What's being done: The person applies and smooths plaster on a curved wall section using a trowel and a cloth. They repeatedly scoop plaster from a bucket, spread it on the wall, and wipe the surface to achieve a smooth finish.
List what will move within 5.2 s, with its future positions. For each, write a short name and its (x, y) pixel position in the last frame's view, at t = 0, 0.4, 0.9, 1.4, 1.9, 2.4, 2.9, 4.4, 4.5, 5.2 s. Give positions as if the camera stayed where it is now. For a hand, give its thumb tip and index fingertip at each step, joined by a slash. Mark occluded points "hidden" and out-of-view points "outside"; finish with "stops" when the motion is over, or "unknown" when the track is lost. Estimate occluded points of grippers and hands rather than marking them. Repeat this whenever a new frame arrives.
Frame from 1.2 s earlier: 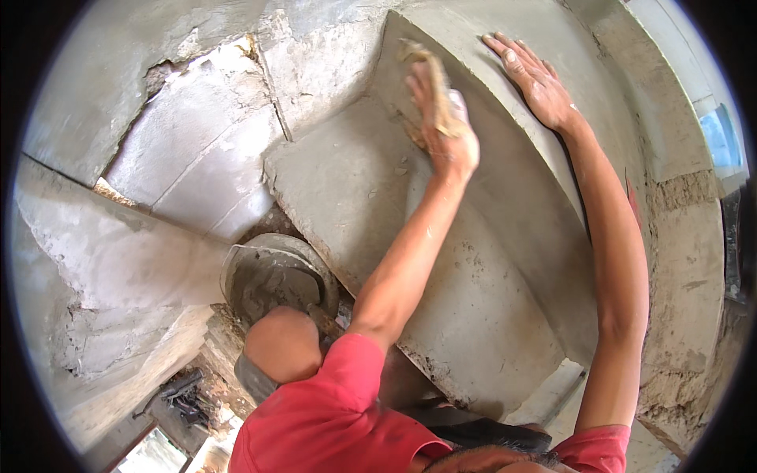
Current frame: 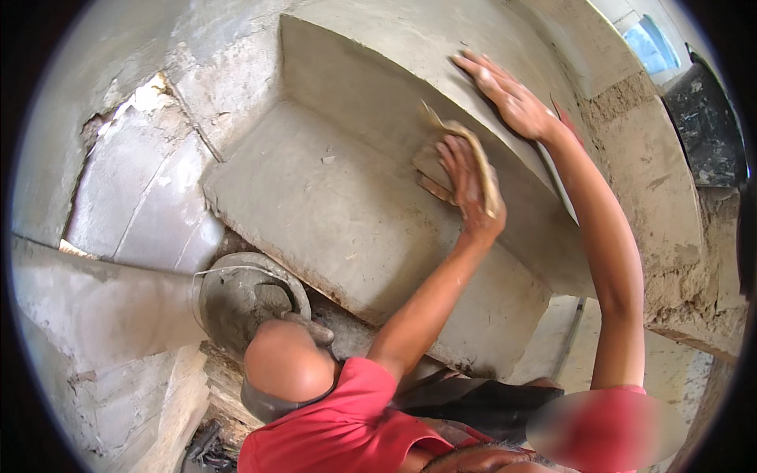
folded tan cement-stained paper cloth: (468, 151) (472, 145) (476, 165) (478, 179) (511, 185) (454, 217) (507, 240) (480, 186) (486, 183) (512, 199)
left hand: (478, 152)/(442, 125) (489, 155)/(455, 125) (492, 162)/(459, 131) (508, 186)/(473, 159) (521, 195)/(491, 165) (473, 213)/(440, 195) (511, 249)/(499, 229) (548, 163)/(563, 164) stops
right hand: (478, 77)/(456, 57) (519, 105)/(490, 85) (517, 104)/(487, 83) (519, 100)/(489, 83) (524, 95)/(487, 83) (548, 107)/(536, 86) (521, 304)/(504, 263) (491, 172)/(524, 197) (486, 165)/(525, 189) (487, 168)/(520, 184)

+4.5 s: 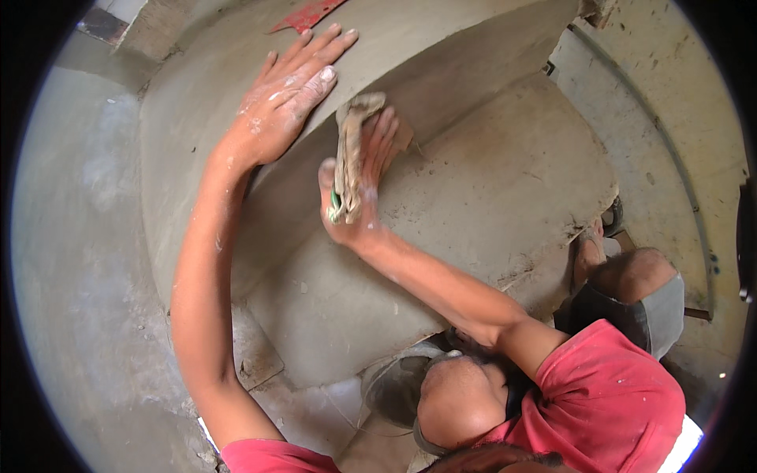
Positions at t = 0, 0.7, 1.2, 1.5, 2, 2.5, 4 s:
folded tan cement-stained paper cloth: (354, 151) (388, 111) (388, 142) (416, 125) (378, 116) (459, 90) (474, 70)
left hand: (331, 72)/(349, 35) (336, 75)/(354, 36) (337, 70)/(345, 35) (330, 72)/(342, 37) (326, 76)/(341, 41) (351, 53)/(363, 25) outside
right hand: (333, 144)/(374, 98) (341, 135)/(371, 95) (347, 142)/(379, 107) (360, 133)/(395, 104) (348, 121)/(396, 78) (380, 95)/(423, 71) (448, 52)/(486, 36)

